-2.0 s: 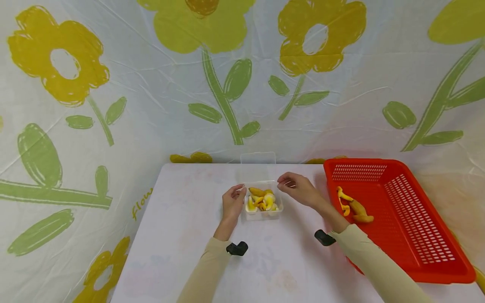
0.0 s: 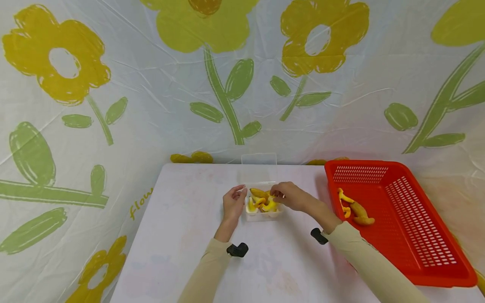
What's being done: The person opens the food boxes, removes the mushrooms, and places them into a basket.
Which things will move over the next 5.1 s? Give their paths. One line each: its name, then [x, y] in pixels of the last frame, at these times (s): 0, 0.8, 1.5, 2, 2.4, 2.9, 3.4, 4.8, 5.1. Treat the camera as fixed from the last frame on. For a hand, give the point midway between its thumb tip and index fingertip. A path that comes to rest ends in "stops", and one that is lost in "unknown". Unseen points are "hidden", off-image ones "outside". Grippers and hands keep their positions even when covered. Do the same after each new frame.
small yellow mushroom with pale underside: [271, 203] [283, 193] [327, 183] [348, 195] [357, 215] [358, 235] [359, 236] [357, 244] [357, 244]
right hand: [280, 199] [295, 189] [341, 181] [363, 194] [371, 214] [369, 230] [367, 226] [325, 184] [311, 184]

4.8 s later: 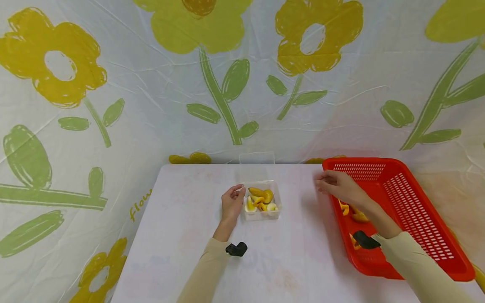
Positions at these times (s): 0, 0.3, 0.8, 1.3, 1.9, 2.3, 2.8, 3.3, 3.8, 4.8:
small yellow mushroom with dark-centred cap: [258, 199] [258, 199] [258, 199] [258, 199] [255, 203] [255, 202] [261, 198] [277, 192] [302, 186] [352, 196]
right hand: [323, 183] [309, 183] [285, 188] [269, 199] [266, 201] [264, 200] [271, 195] [288, 188] [315, 184] [367, 195]

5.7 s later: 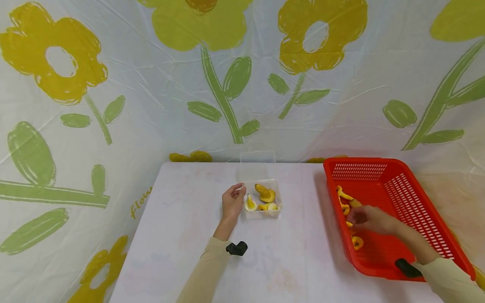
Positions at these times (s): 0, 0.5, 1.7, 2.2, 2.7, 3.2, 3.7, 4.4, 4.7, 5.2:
small yellow mushroom with dark-centred cap: [353, 225] [361, 232] stops
small yellow and white mushroom: [250, 203] [250, 203] [250, 203] [250, 203] [250, 203] [250, 204] [252, 201] [273, 195] [291, 192] [319, 191]
right hand: [357, 227] [354, 202] [297, 185] [272, 190] [257, 197] [254, 198] [258, 195] [281, 185] [298, 183] [328, 181]

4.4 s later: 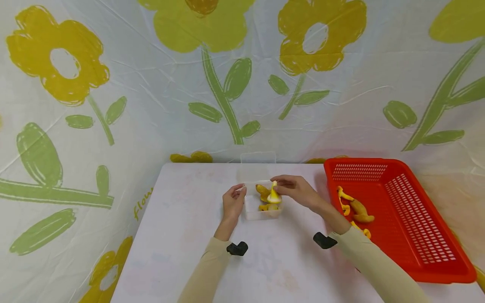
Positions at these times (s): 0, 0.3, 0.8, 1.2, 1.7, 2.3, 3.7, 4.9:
small yellow and white mushroom: [274, 194] [291, 192] [319, 191] [342, 193] [351, 206] [350, 222] stops
right hand: [281, 185] [298, 183] [328, 181] [353, 183] [359, 197] [353, 214] [327, 182] [274, 187]

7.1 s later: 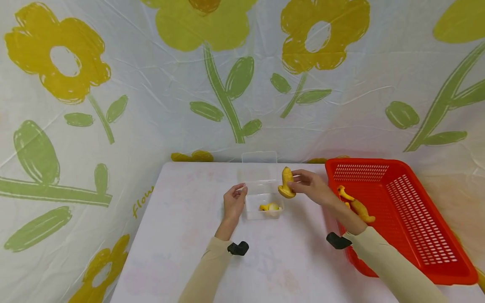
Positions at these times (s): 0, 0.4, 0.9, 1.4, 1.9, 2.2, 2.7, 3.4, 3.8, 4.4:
large thick-stemmed ochre mushroom: [286, 183] [311, 182] [336, 184] [355, 187] [354, 186] [353, 185] [355, 187] [357, 189] stops
right hand: [297, 179] [323, 178] [350, 180] [369, 185] [367, 183] [367, 182] unknown

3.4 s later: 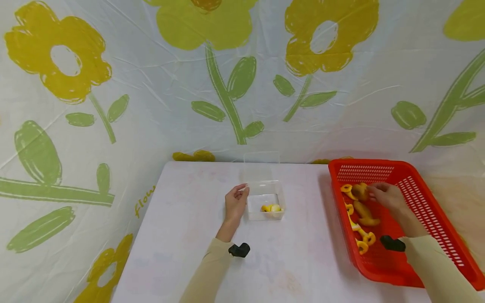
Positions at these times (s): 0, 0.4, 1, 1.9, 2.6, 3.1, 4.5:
small orange-capped mushroom: [266, 208] [266, 208] [266, 208] [266, 208] [266, 208] [265, 208] [283, 194]
right hand: [379, 187] [372, 182] [354, 174] [301, 182] [271, 200] [268, 207] [296, 192]

